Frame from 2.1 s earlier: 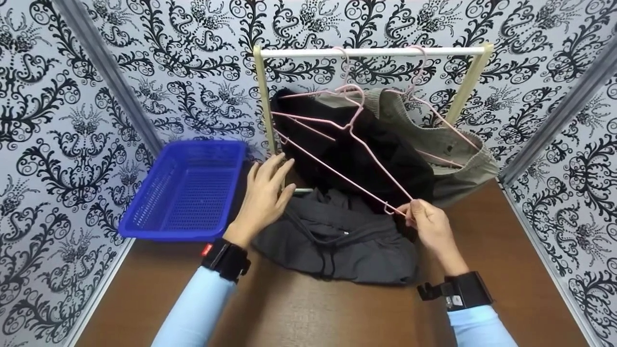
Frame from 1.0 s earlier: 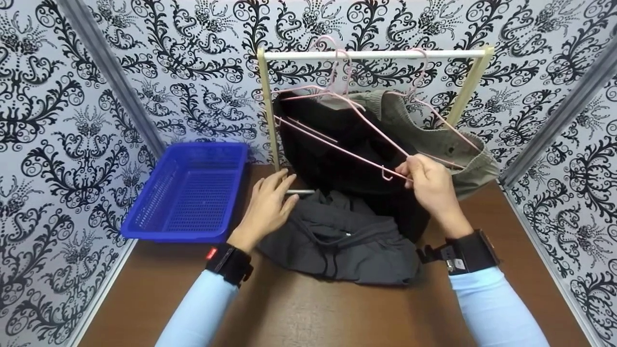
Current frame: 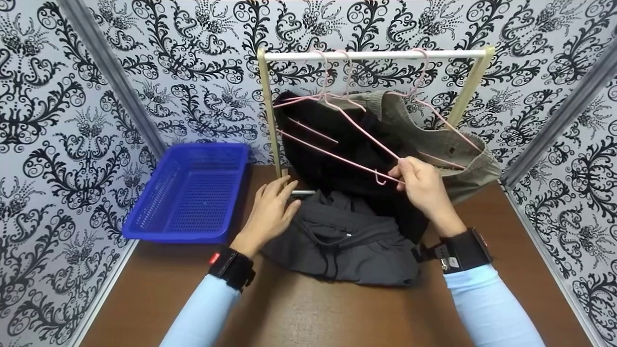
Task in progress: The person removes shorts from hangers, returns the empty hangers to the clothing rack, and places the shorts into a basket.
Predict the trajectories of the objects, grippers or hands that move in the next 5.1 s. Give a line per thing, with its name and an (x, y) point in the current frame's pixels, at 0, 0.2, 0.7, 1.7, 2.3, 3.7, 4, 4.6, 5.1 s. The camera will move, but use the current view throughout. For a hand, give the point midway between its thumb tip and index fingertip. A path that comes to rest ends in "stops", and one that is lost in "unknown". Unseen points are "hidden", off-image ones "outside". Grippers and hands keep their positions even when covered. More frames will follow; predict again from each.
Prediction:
left hand: (300, 193) (299, 193) (306, 199) (326, 223) (337, 232) (344, 244) (343, 245) (336, 246) (323, 253)
right hand: (398, 170) (399, 170) (402, 186) (388, 212) (383, 221) (374, 229) stops

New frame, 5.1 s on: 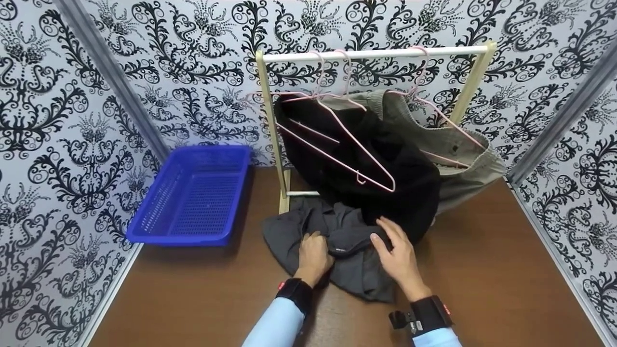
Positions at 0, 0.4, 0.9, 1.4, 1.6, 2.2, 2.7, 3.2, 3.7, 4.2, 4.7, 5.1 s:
dark gray drawstring shorts: (335, 243) (333, 245) (327, 241) (319, 233) (316, 227) (304, 209) (292, 194) (278, 181) (259, 165) (238, 145) (221, 130) (209, 123)
left hand: (327, 255) (318, 246) (313, 238) (303, 229) (298, 225) (283, 204) (270, 189) (253, 176) (234, 159) (210, 142) (193, 127) (182, 117)
right hand: (378, 231) (377, 231) (376, 233) (367, 235) (365, 236) (362, 236) (361, 236) (360, 236) (359, 237) (355, 235) stops

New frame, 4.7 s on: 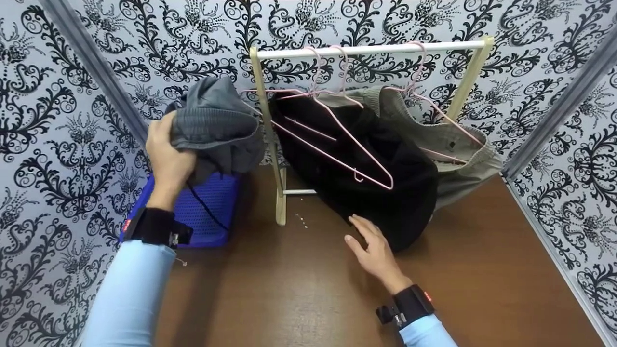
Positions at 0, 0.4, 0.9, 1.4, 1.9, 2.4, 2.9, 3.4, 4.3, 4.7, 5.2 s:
dark gray drawstring shorts: (216, 129) (203, 123) (195, 126) (211, 165) (208, 183) (207, 195) (193, 209) stops
left hand: (187, 127) (175, 117) (170, 127) (185, 165) (181, 190) (177, 201) (215, 203) (233, 207) (278, 207) (292, 208) (304, 209)
right hand: (350, 230) (349, 231) (348, 232) (351, 229) (352, 229) (353, 230) (353, 230) (357, 227) (365, 221) (369, 221) (374, 220)

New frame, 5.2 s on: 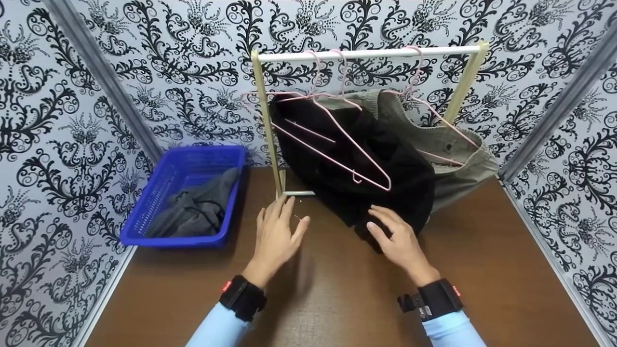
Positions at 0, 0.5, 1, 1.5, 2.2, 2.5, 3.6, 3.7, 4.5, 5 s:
left hand: (303, 209) (310, 207) (315, 203) (318, 196) (318, 191) (318, 191) (316, 194) (315, 194) stops
right hand: (372, 221) (375, 215) (386, 203) (399, 184) (415, 163) (414, 160) (407, 159) (409, 160) (418, 157) (425, 158)

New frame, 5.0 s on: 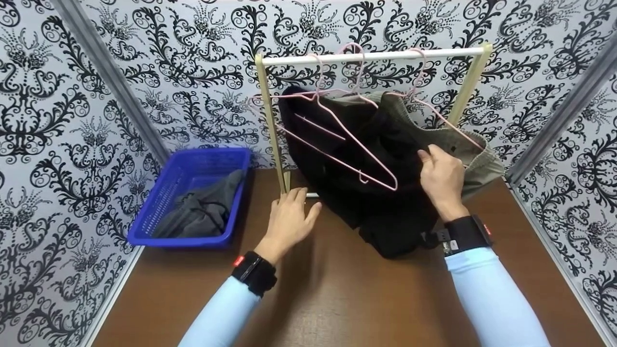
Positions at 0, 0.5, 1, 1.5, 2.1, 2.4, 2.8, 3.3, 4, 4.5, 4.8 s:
black shorts: (366, 170) (368, 168) (371, 169) (372, 173) (371, 179) (371, 181) (370, 185) (370, 190) (368, 199) (363, 207) (361, 212)
pink wire hanger: (354, 118) (359, 116) (365, 119) (370, 125) (369, 134) (368, 140) (368, 146) (368, 153) (365, 169) (360, 184) (359, 191)
left hand: (315, 198) (313, 198) (314, 199) (313, 200) (312, 201) (311, 200) (311, 201) (310, 203) (307, 205) (304, 208) (301, 210)
right hand: (428, 160) (433, 161) (439, 169) (439, 175) (439, 184) (439, 190) (439, 196) (439, 203) (436, 215) (429, 226) (428, 232)

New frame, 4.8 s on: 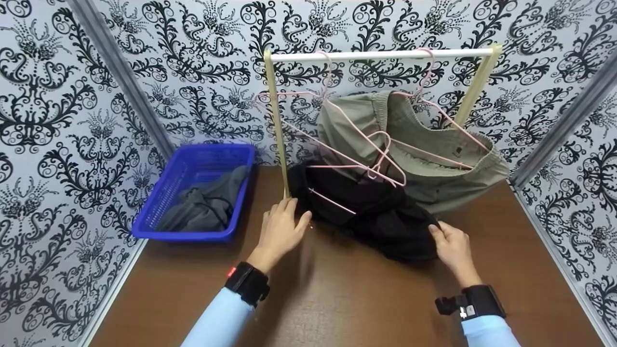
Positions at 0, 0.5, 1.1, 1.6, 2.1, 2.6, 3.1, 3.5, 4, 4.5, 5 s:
black shorts: (364, 211) (361, 225) (364, 232) (363, 232) (360, 231) stops
pink wire hanger: (363, 190) (361, 205) (356, 221) (353, 224) (354, 218) (355, 216) (358, 222) stops
left hand: (305, 207) (302, 211) (300, 213) (294, 214) (287, 208) (282, 203) (286, 202) (289, 201) (291, 201) (291, 197) (281, 197)
right hand: (432, 232) (432, 241) (427, 251) (424, 251) (428, 245) (423, 246) (412, 255) (415, 257) (419, 257) (422, 257) (414, 255)

